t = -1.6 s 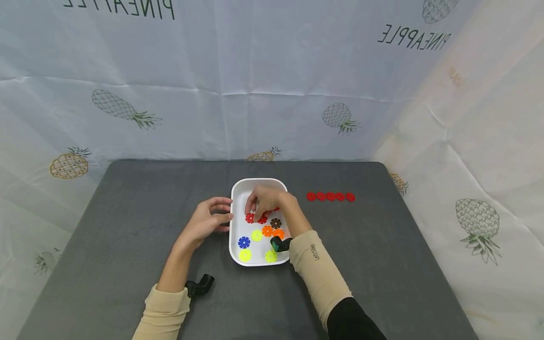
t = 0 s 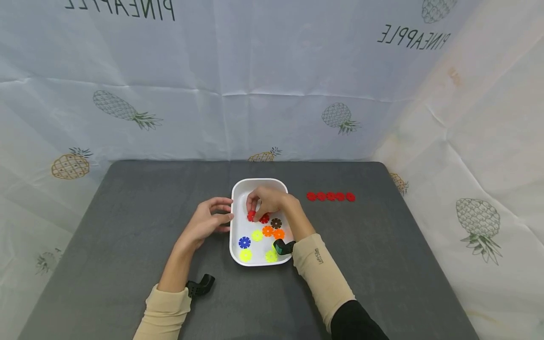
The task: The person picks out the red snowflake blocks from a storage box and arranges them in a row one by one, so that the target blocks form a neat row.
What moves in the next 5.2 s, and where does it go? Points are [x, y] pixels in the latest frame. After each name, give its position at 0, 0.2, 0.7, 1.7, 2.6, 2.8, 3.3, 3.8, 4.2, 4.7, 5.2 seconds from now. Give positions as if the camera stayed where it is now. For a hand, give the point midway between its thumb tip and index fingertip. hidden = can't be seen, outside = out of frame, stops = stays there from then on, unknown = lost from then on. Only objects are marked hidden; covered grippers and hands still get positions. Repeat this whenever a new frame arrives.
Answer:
red snowflake block: [252, 215] [250, 214] [261, 197] [298, 194] stops
red snowflake block: [264, 219] [264, 219] [264, 219] [264, 219] [264, 219] [264, 219] [264, 219] [263, 218] [253, 215] [251, 214] [248, 213]
right hand: [250, 219] [249, 215] [260, 197] [299, 192] [292, 183] [282, 183] [257, 204] [259, 219] [253, 217] [250, 218] [247, 217]

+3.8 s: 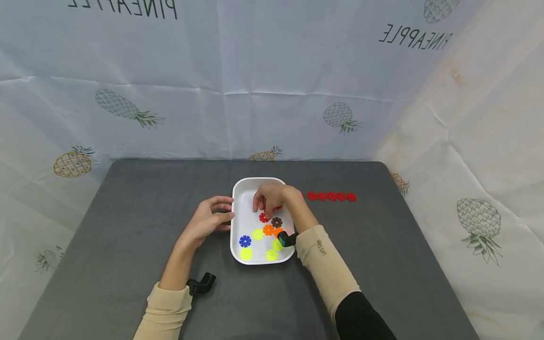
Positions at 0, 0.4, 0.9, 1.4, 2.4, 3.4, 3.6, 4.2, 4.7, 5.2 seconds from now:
red snowflake block: [264, 217] [254, 214] [252, 213] [249, 212] [262, 194] [301, 203] stops
right hand: [260, 218] [253, 216] [251, 217] [248, 216] [262, 192] [302, 200] [301, 204] [301, 205] [297, 194] [277, 188]

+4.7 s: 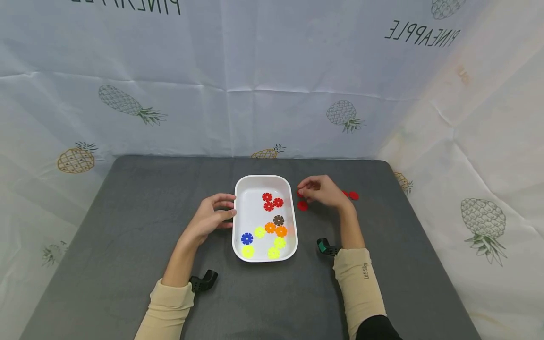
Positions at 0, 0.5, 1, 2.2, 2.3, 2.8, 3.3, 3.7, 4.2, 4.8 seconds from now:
red snowflake block: [267, 196] [267, 196] [267, 196] [253, 205] [253, 206] [252, 205] [253, 196] [269, 186] [302, 185] [313, 203]
right hand: [300, 193] [280, 186] [257, 196] [251, 209] [251, 209] [252, 208] [252, 197] [270, 186] [302, 184] [315, 201]

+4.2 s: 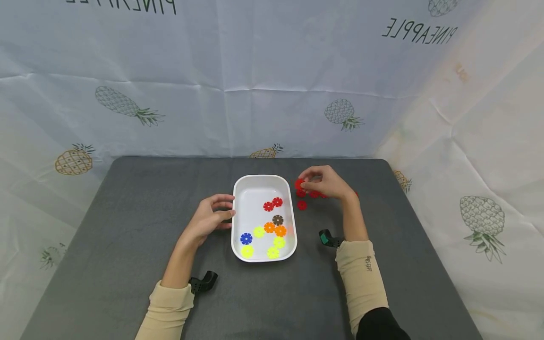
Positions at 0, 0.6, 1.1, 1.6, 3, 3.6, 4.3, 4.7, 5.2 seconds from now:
red snowflake block: [300, 184] [312, 202] stops
red snowflake block: [268, 206] [268, 206] [268, 206] [268, 206] [268, 206] [261, 211] [255, 209] [249, 208] [250, 209]
right hand: [300, 183] [314, 200] [317, 204] [311, 195] [255, 201] [260, 214] [254, 213] stops

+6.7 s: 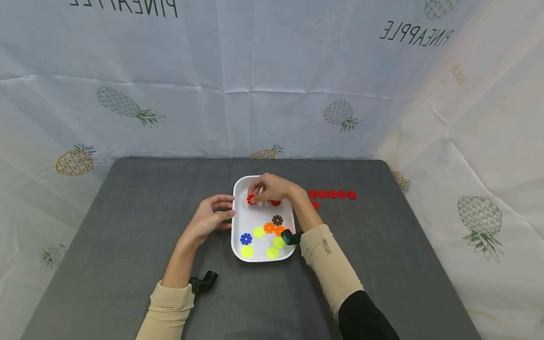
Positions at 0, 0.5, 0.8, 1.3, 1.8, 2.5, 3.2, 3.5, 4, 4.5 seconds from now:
red snowflake block: [252, 199] [273, 186] [293, 185] [319, 197] [326, 204] stops
red snowflake block: [275, 202] [275, 202] [275, 202] [275, 202] [275, 202] [275, 202] [275, 202] [275, 202] [274, 208] [269, 214]
right hand: [250, 201] [271, 187] [292, 185] [320, 196] [324, 205] [297, 189] [257, 201] [255, 203] [260, 210] [265, 215]

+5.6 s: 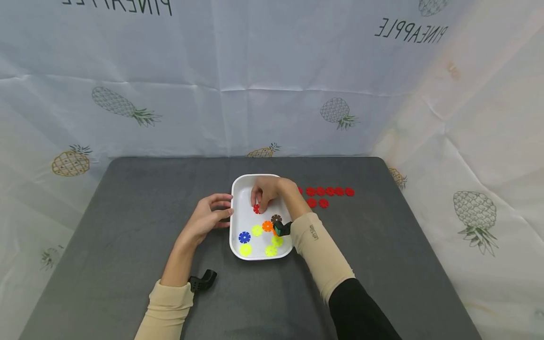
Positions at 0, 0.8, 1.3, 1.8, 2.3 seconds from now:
red snowflake block: [257, 209] [256, 208] [253, 207] [261, 193] [298, 185]
right hand: [256, 212] [257, 212] [253, 208] [262, 192] [300, 185]

